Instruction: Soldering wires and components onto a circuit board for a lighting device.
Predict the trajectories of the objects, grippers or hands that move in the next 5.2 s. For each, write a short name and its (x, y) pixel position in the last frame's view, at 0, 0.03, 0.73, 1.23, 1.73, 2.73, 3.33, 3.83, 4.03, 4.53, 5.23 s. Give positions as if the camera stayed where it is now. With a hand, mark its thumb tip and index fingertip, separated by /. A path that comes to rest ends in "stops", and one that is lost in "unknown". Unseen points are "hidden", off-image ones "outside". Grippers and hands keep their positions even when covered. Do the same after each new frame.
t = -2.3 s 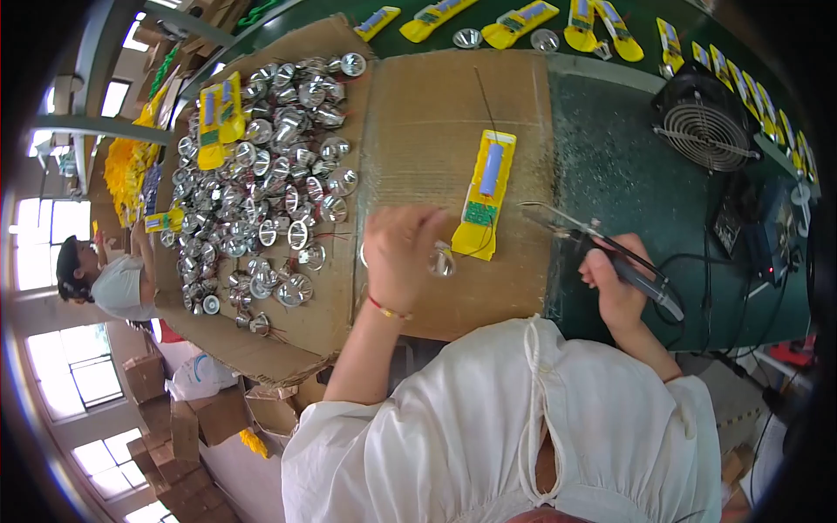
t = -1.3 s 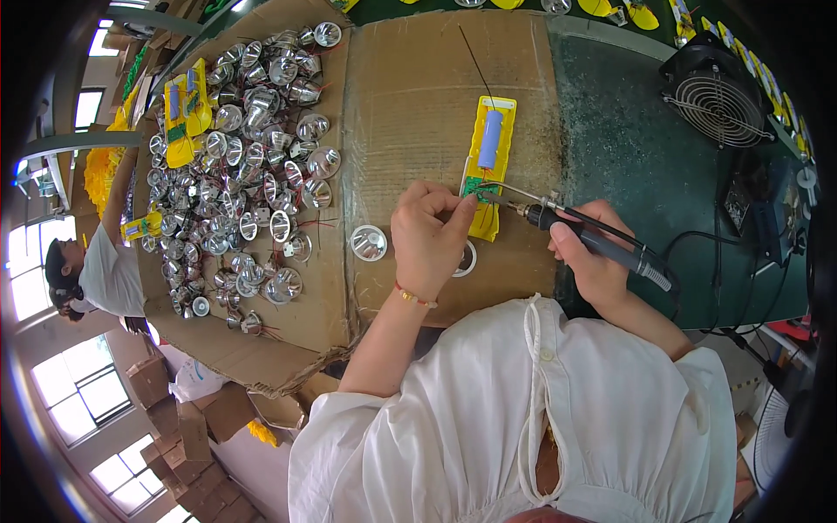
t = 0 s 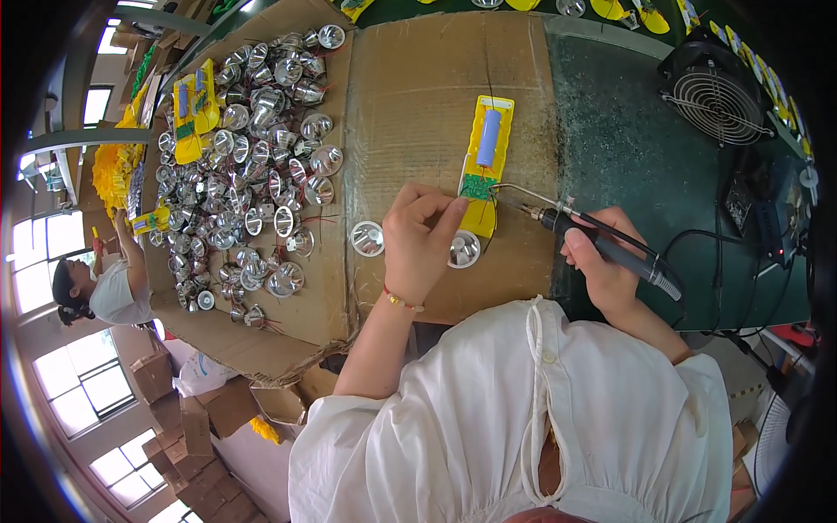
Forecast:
soldering iron with solder feed tube: (599, 243) (599, 243) (593, 232) (605, 237) (589, 240) (586, 243) (607, 239) (590, 243) (590, 243) (631, 239) (645, 236)
silver reflector cup with wires: (462, 248) (462, 248) (462, 251) (460, 249) (461, 247) (463, 246) (463, 248) (464, 248) (463, 247) (464, 247) outside
left hand: (464, 202)/(457, 203) (462, 201)/(455, 202) (463, 201)/(457, 205) (454, 208)/(443, 210) (474, 204)/(464, 202) (474, 202)/(463, 203) (476, 202)/(463, 204) (476, 203)/(464, 203) (475, 203)/(462, 204) (451, 214)/(444, 201) outside
right hand: (569, 230)/(577, 221) (567, 230)/(575, 221) (560, 218)/(566, 210) (575, 224)/(580, 216) (565, 231)/(571, 222) (558, 233)/(569, 227) (581, 223)/(587, 217) (560, 233)/(570, 226) (562, 235)/(573, 225) (607, 223)/(614, 217) (615, 219)/(628, 217)

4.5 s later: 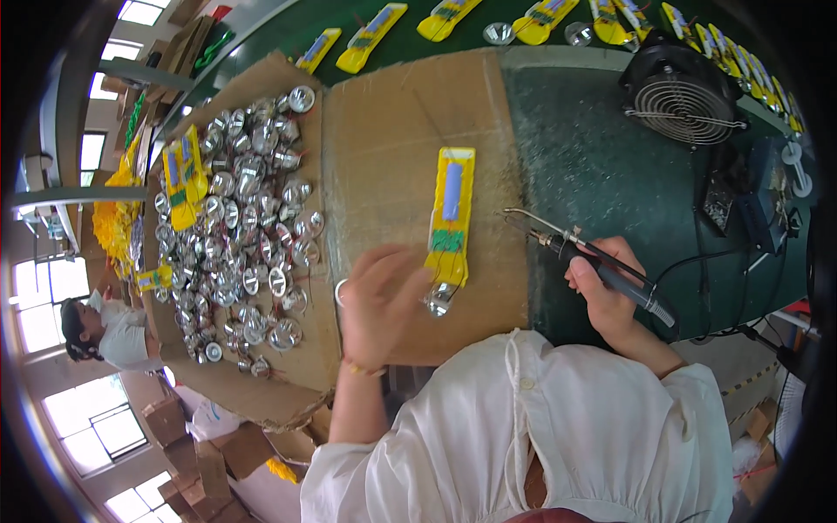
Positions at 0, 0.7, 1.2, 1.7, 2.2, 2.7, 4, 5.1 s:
soldering iron with solder feed tube: (602, 271) (620, 260) (620, 244) (620, 259) (574, 282) (556, 265) (563, 278) (610, 249)
yellow lamp housing with battery and circuit board: (449, 14) (449, 14) (438, 130) (453, 203) (453, 203) (453, 203) (453, 203) (480, 54)
silver reflector cup with wires: (438, 299) (462, 4) (541, 15) stops
silver reflector cup with wires: (343, 293) (343, 293) (343, 293) (343, 293) hidden hidden (419, 267) (471, 108)
left hand: (422, 270)/(414, 257) outside (414, 165)/(410, 168) (360, 299)/(354, 280) (433, 241)/(429, 241) (441, 232)/(435, 238) (448, 242)/(445, 239) (458, 76)/(444, 79)
right hand: (575, 259)/(583, 250) (587, 249)/(600, 244) (599, 234)/(604, 228) (598, 246)/(602, 236) (541, 274)/(551, 264) (520, 253)/(530, 250) (531, 267)/(542, 261) (583, 236)/(589, 231)

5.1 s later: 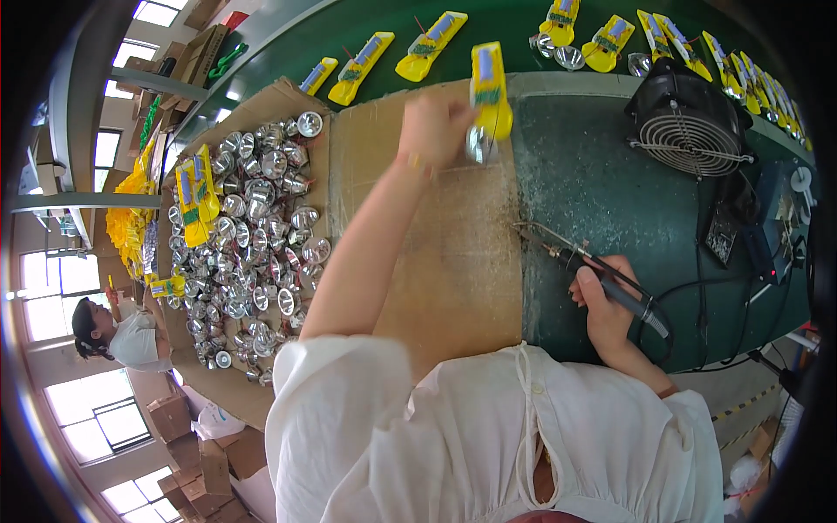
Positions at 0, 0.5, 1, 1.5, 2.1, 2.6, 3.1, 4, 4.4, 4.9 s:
soldering iron with solder feed tube: (607, 282) (612, 280) (610, 282) (602, 292) (590, 306) (571, 295) (587, 299) (578, 301) (603, 295) (622, 285)
yellow lamp housing with battery and circuit board: (489, 90) (501, 52) stops
yellow lamp housing with battery and circuit board: (432, 46) (438, 103) (473, 227) stops
silver reflector cup with wires: (479, 144) (472, 73) stops
silver reflector cup with wires: hidden hidden hidden (404, 267) (448, 298) hidden hidden hidden hidden (447, 318)
left hand: (470, 107)/(457, 109) (449, 140)/(432, 103) (325, 199)/(297, 203) (414, 273)/(396, 242) (445, 260)/(442, 259) (453, 271)/(448, 274) (452, 270)/(447, 274) (469, 263)/(466, 260) (467, 263)/(465, 263) (454, 278)/(448, 265)

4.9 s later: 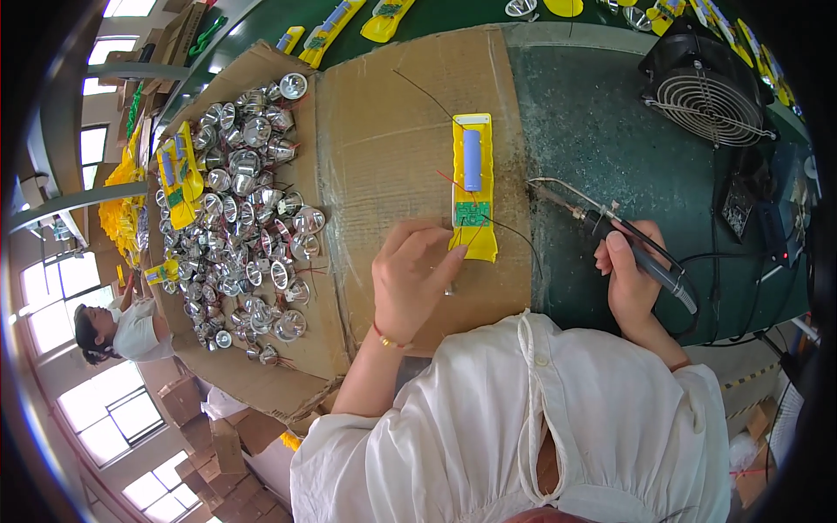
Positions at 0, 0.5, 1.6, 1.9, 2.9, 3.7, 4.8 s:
soldering iron with solder feed tube: (637, 252) (592, 277) (628, 264) (637, 259) (634, 274) (595, 278) (619, 275)
yellow lamp housing with battery and circuit board: (472, 187) (472, 187) (472, 187) (482, 150) (484, 185) stops
silver reflector cup with wires: (449, 286) (460, 282) (459, 283) (466, 255) (477, 283) (468, 281) (467, 282)
left hand: (455, 243)/(448, 229) (472, 229)/(464, 228) (469, 228)/(461, 226) (459, 197)/(457, 205) (456, 242)/(447, 237) (475, 222)/(469, 221) (476, 222)/(469, 223)
right hand: (611, 232)/(613, 225) (559, 264)/(570, 252) (603, 243)/(608, 237) (611, 237)/(615, 232) (610, 254)/(616, 245) (557, 262)/(567, 254) (590, 257)/(600, 246)

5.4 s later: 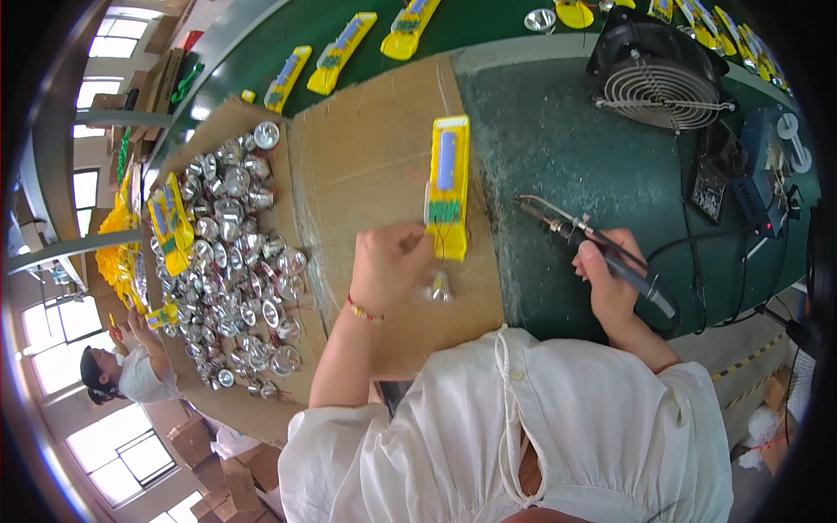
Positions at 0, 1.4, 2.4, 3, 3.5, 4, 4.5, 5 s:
soldering iron with solder feed tube: (611, 260) (600, 241) (616, 238) (599, 253) (582, 252) (573, 255) stops
yellow lamp housing with battery and circuit board: (447, 187) outside stops
yellow lamp housing with battery and circuit board: (411, 25) (406, 169) (444, 194) stops
silver reflector cup with wires: (438, 286) (499, 34) stops
silver reflector cup with wires: hidden hidden hidden (410, 282) (393, 291) hidden hidden hidden
left hand: (425, 227)/(426, 231) (427, 225)/(398, 203) (240, 254)/(235, 255) (387, 226)/(390, 224) (409, 268)/(394, 245) (438, 238)/(435, 236) (438, 229)/(437, 235) (440, 228)/(437, 235)
right hand: (583, 244)/(590, 239) (570, 223)/(570, 216) (593, 221)/(591, 216) (569, 239)/(571, 231) (552, 242)/(556, 230) (535, 247)/(543, 236) (528, 239)/(535, 231) (531, 239)/(538, 230)

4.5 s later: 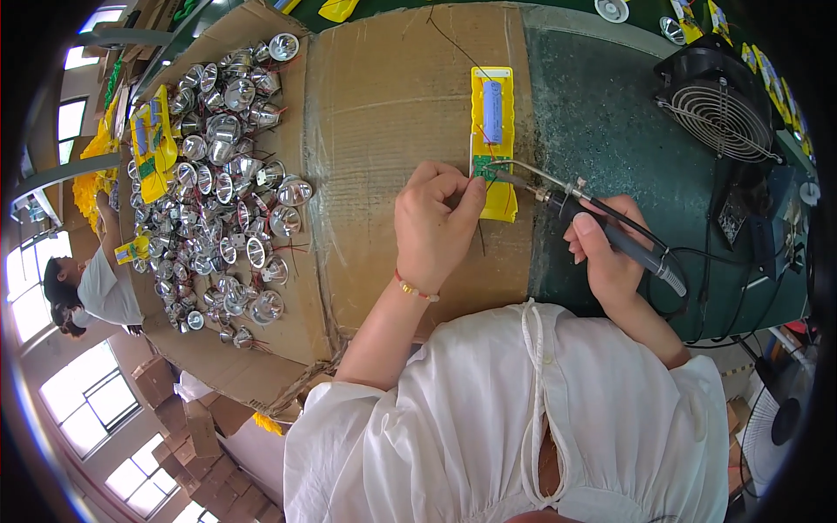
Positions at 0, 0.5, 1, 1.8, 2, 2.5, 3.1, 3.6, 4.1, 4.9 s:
soldering iron with solder feed tube: (615, 238) (619, 237) (633, 241) (616, 248) (612, 251) (641, 244) (650, 252) (642, 246) (658, 231) (653, 244)
yellow lamp housing with battery and circuit board: (492, 144) (492, 144) (492, 144) (492, 144) (492, 144) (492, 144) (539, 48) outside stops
yellow lamp housing with battery and circuit board: outside outside outside outside outside outside outside outside (481, 146) (481, 146)
silver reflector cup with wires: hidden hidden (452, 239) hidden hidden hidden hidden outside stops
left hand: (477, 180)/(472, 187) (479, 179)/(472, 187) (453, 181)/(455, 178) (490, 191)/(487, 189) (491, 190)/(489, 191) (489, 193)/(486, 192) (525, 83)/(513, 88) outside (372, 180)/(310, 154) (232, 146)/(229, 145)
right hand: (579, 214)/(584, 207) (582, 215)/(587, 207) (606, 219)/(610, 209) (582, 230)/(591, 221) (582, 230)/(592, 224) (617, 225)/(623, 216) (625, 227)/(629, 220) (621, 227)/(625, 222) (645, 209)/(641, 205) (631, 216)/(629, 212)

